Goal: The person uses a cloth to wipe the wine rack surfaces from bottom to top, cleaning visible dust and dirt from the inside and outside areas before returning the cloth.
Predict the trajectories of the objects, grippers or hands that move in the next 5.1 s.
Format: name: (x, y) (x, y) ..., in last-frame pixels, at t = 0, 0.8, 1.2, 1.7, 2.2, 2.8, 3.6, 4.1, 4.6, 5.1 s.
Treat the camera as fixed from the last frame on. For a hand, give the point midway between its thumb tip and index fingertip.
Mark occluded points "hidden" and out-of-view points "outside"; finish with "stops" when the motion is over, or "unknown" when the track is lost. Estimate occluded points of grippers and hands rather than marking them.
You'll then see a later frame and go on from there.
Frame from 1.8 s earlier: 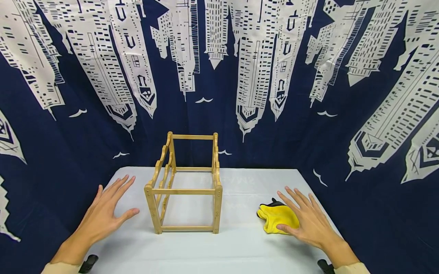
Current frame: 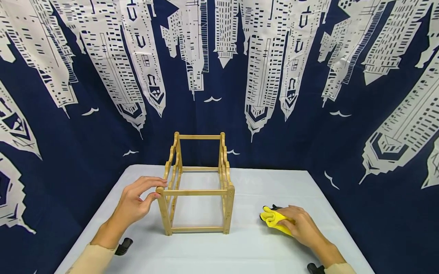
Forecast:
wooden wine rack: (198, 183) (208, 184) stops
yellow cloth with black trim: (278, 221) (254, 218) (231, 221) (204, 221) (200, 225) (191, 232) (195, 243) (194, 240) (192, 226) (200, 221)
left hand: (170, 190) (192, 198) (194, 199) (194, 197) stops
right hand: (281, 217) (260, 212) (232, 209) (205, 209) (200, 210) (190, 215) (194, 236) (193, 226) (193, 211) (203, 210)

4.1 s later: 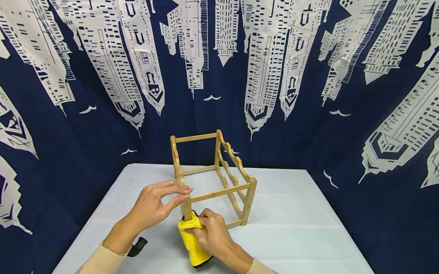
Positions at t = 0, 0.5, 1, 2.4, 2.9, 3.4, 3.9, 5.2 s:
yellow cloth with black trim: (194, 240) (192, 226) (200, 221) (228, 224) (209, 231) (215, 224) (236, 196) (220, 197)
right hand: (193, 226) (193, 211) (203, 209) (225, 231) (200, 236) (214, 216) (238, 185) (210, 198)

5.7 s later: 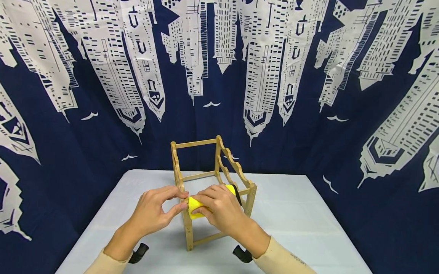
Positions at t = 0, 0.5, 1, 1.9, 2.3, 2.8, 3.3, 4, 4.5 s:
yellow cloth with black trim: (211, 201) (234, 194) (250, 182) (277, 192) (272, 201) (267, 208) (258, 212) (253, 214) (242, 215)
left hand: (192, 202) (192, 204) (192, 203) (234, 191) (257, 186) (253, 191) (245, 195) stops
right hand: (197, 206) (227, 200) (247, 190) (282, 181) (275, 189) (269, 194) (262, 198) (257, 198) (245, 202)

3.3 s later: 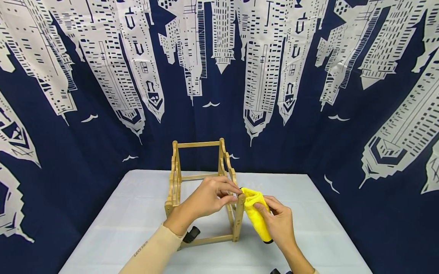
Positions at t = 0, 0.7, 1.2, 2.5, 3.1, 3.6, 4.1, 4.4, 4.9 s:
yellow cloth with black trim: (257, 214) (252, 215) (241, 217) (239, 240) (242, 238) (245, 216) (253, 208) (265, 206) (273, 212)
right hand: (261, 200) (256, 200) (243, 203) (238, 236) (241, 226) (247, 207) (257, 202) (269, 202) (277, 206)

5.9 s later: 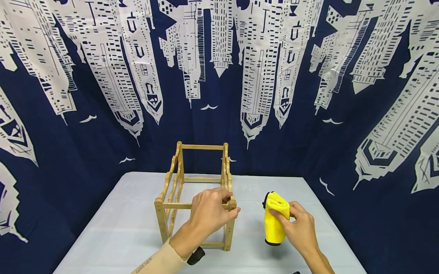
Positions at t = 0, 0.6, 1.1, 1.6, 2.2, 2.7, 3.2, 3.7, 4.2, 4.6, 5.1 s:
wooden wine rack: (199, 196) (198, 195) (204, 193) (216, 192) (233, 192) stops
yellow cloth with black trim: (276, 217) (276, 219) (277, 220) (275, 221) (265, 227) (236, 233) (209, 236) (204, 237) (211, 237) (226, 234) (247, 231)
left hand: (239, 205) (226, 207) (214, 207) (203, 203) (203, 197) (203, 194) stops
right hand: (279, 210) (280, 211) (281, 212) (277, 215) (267, 220) (236, 227) (209, 228) (201, 235) (212, 237) (226, 233) (249, 230)

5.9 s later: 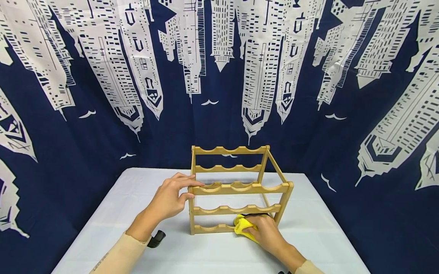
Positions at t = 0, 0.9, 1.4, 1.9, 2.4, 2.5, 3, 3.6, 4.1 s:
yellow cloth with black trim: (247, 228) (212, 230) (224, 205) (208, 208) (205, 209) (205, 209) (207, 210) (220, 209) (244, 208)
right hand: (247, 227) (212, 224) (220, 204) (206, 202) (199, 207) (199, 208) (202, 214) (216, 213) (242, 212)

